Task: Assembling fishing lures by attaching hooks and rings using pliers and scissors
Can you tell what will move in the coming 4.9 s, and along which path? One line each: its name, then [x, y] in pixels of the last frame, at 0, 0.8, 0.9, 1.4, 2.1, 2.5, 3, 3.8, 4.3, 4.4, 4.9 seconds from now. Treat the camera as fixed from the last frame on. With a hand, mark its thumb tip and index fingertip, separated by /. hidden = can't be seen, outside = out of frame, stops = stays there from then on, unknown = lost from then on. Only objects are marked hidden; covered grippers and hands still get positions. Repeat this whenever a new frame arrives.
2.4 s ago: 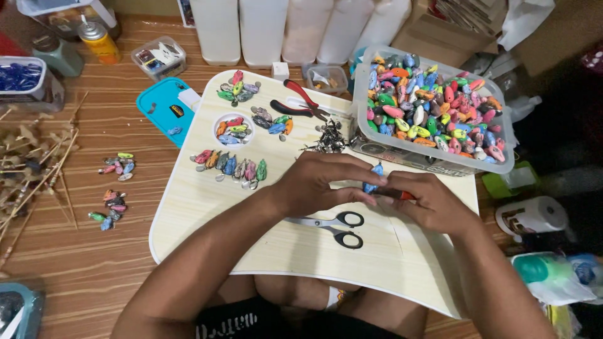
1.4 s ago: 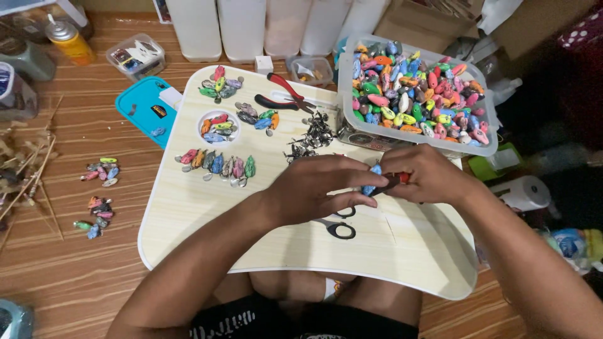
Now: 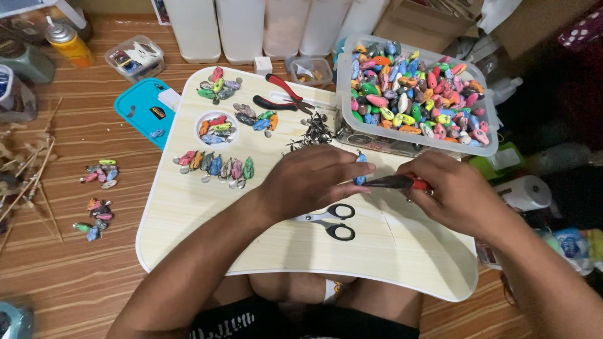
blue fishing lure: [361, 169] [357, 171] [354, 171] [346, 152] [353, 167] [349, 169] [351, 171] [323, 124] [340, 138] [345, 143] [356, 168]
red-handled needle-nose pliers: [403, 182] [399, 187] [397, 185] [401, 181] [393, 187] [389, 187] [386, 191] [362, 175] [340, 187] [342, 187] [354, 190]
left hand: [362, 189]/[369, 166] [358, 190]/[361, 171] [359, 186]/[363, 170] [351, 167]/[356, 145] [354, 182]/[355, 167] [358, 187]/[352, 170] [356, 188]/[355, 171] [326, 146]/[330, 115] [341, 148]/[348, 119] [344, 152]/[351, 129] [352, 174]/[360, 159]
right hand: [410, 190]/[404, 173] [408, 191]/[414, 185] [403, 181]/[414, 183] [404, 194]/[402, 184] [399, 198]/[398, 189] [396, 197]/[395, 183] [389, 203]/[393, 198] [367, 192]/[365, 176] [349, 205]/[347, 185] [348, 204]/[349, 184] [367, 181]/[371, 162]

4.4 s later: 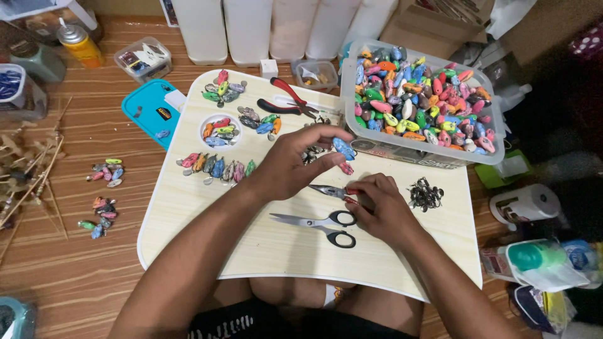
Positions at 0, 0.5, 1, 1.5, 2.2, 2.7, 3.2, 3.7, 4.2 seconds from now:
blue fishing lure: [344, 149] [355, 174] [353, 175] [358, 180] stops
left hand: [342, 158]/[350, 135] [351, 179]/[359, 165] [350, 178]/[356, 167] [354, 184]/[361, 172] [354, 190]/[361, 176] [353, 183]/[365, 171] [352, 180]/[369, 173] [352, 183]/[364, 164] [351, 183]/[359, 156]
right hand: [348, 209]/[349, 189] [367, 186]/[371, 168] [364, 187]/[367, 174] [369, 190]/[377, 175] [369, 193]/[377, 182] [365, 196]/[380, 177] [366, 198]/[383, 180] [367, 194]/[378, 180] [364, 195]/[376, 186]

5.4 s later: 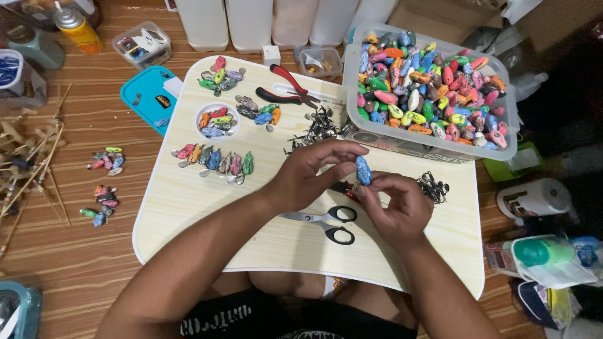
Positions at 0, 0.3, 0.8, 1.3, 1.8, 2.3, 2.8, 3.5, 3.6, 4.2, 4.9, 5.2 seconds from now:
blue fishing lure: [364, 170] [363, 169] [365, 168] [366, 167] [362, 164] [357, 153] [346, 140] [341, 144] [339, 145] [350, 161] stops
red-handled needle-nose pliers: [350, 191] [350, 191] [350, 191] [350, 191] [350, 191] [350, 191] [350, 191] [349, 187] [360, 191] [408, 171] [403, 178] [402, 177]
left hand: [350, 169]/[363, 149] [350, 167]/[362, 149] [352, 172]/[357, 155] [353, 169]/[356, 156] [353, 165]/[357, 151] [350, 156]/[353, 140] [334, 139]/[341, 121] [350, 172]/[345, 124] [352, 170]/[346, 125] [355, 180]/[362, 145] [356, 180]/[360, 160] [356, 178]/[356, 162]
right hand: [365, 187]/[380, 181] [362, 186]/[379, 178] [365, 182]/[380, 159] [366, 178]/[380, 167] [360, 178]/[375, 158] [360, 182]/[367, 166] [365, 183]/[367, 165] [368, 213]/[370, 186] [380, 211]/[378, 193] [419, 184]/[413, 169] [422, 188]/[421, 170] [425, 185]/[424, 167]

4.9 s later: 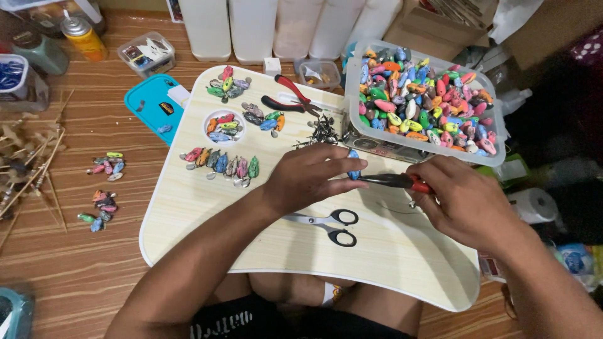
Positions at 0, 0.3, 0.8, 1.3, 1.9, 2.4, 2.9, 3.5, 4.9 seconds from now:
blue fishing lure: [353, 165] [352, 164] [348, 158] [346, 156] [370, 186] [319, 116] [337, 142] [352, 164] [362, 175]
red-handled needle-nose pliers: [401, 181] [401, 180] [396, 169] [390, 174] [387, 180] [366, 173] [340, 190] [355, 192] [355, 192]
left hand: [357, 184]/[361, 164] [358, 181]/[358, 166] [352, 172]/[351, 158] [352, 173]/[355, 156] [366, 207]/[377, 191] [334, 134]/[329, 101] [345, 152]/[346, 134] [352, 175]/[362, 156] [359, 181]/[368, 165]
right hand: [418, 192]/[416, 175] [420, 190]/[420, 173] [415, 158]/[423, 155] [398, 187]/[397, 171] [370, 192]/[387, 188] [373, 193]/[369, 179] [339, 205]/[349, 185] [364, 168]/[363, 161] [369, 184]/[375, 171]

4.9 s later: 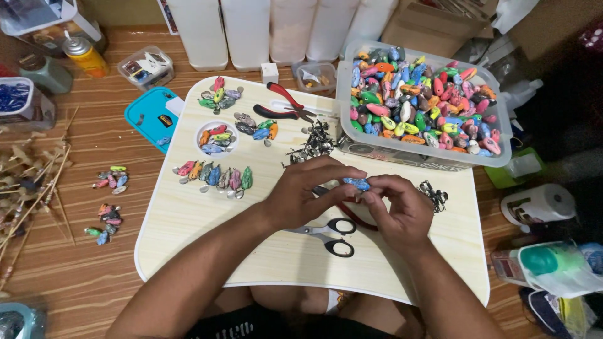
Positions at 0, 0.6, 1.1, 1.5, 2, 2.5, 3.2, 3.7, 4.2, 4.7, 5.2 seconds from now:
blue fishing lure: [356, 185] [358, 186] [359, 187] [357, 185] [356, 184] [351, 182] [348, 177] [369, 161] [354, 162] [347, 162] [353, 163]
left hand: [352, 193]/[360, 175] [355, 192]/[365, 178] [356, 194]/[360, 174] [355, 191]/[356, 176] [355, 189]/[354, 175] [352, 186]/[354, 173] [353, 184]/[352, 169] [344, 166]/[344, 154] [329, 166]/[335, 154] [332, 164]/[337, 152] [370, 158]/[373, 139]
right hand: [365, 193]/[371, 179] [369, 192]/[374, 180] [359, 196]/[362, 178] [369, 195]/[373, 184] [363, 195]/[372, 178] [354, 203]/[364, 174] [360, 192]/[363, 173] [379, 173]/[381, 155] [359, 173]/[363, 163] [361, 175]/[362, 165] [516, 139]/[523, 130]

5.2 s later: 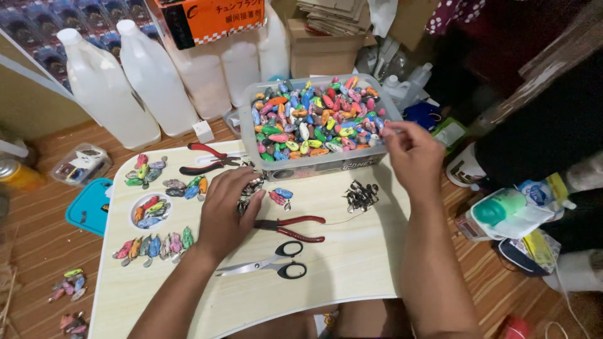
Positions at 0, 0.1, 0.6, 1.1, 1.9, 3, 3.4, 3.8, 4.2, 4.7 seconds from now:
black-handled scissors: [269, 265] [269, 265] [269, 265] [269, 265] [269, 265] [269, 265] [269, 265] [269, 266] [298, 237] [331, 161]
white fishing lure: hidden hidden hidden hidden [329, 148] [279, 187] [260, 186] [204, 164] [223, 173] [260, 194]
left hand: [264, 191]/[260, 173] [279, 186]/[272, 161] [294, 191]/[283, 154] [291, 190]/[284, 154] [280, 195]/[275, 158] [266, 188]/[265, 180] [258, 186]/[252, 176] [209, 169]/[197, 154] [230, 180]/[220, 167] [264, 202]/[265, 188]
right hand: [386, 134]/[386, 125] [402, 128]/[404, 119] [381, 136]/[381, 125] [341, 148]/[340, 138] [326, 156]/[333, 148] [287, 199]/[286, 181] [288, 226]/[286, 217] [282, 276]/[282, 259] [319, 250]/[307, 233] [319, 188]/[320, 187]

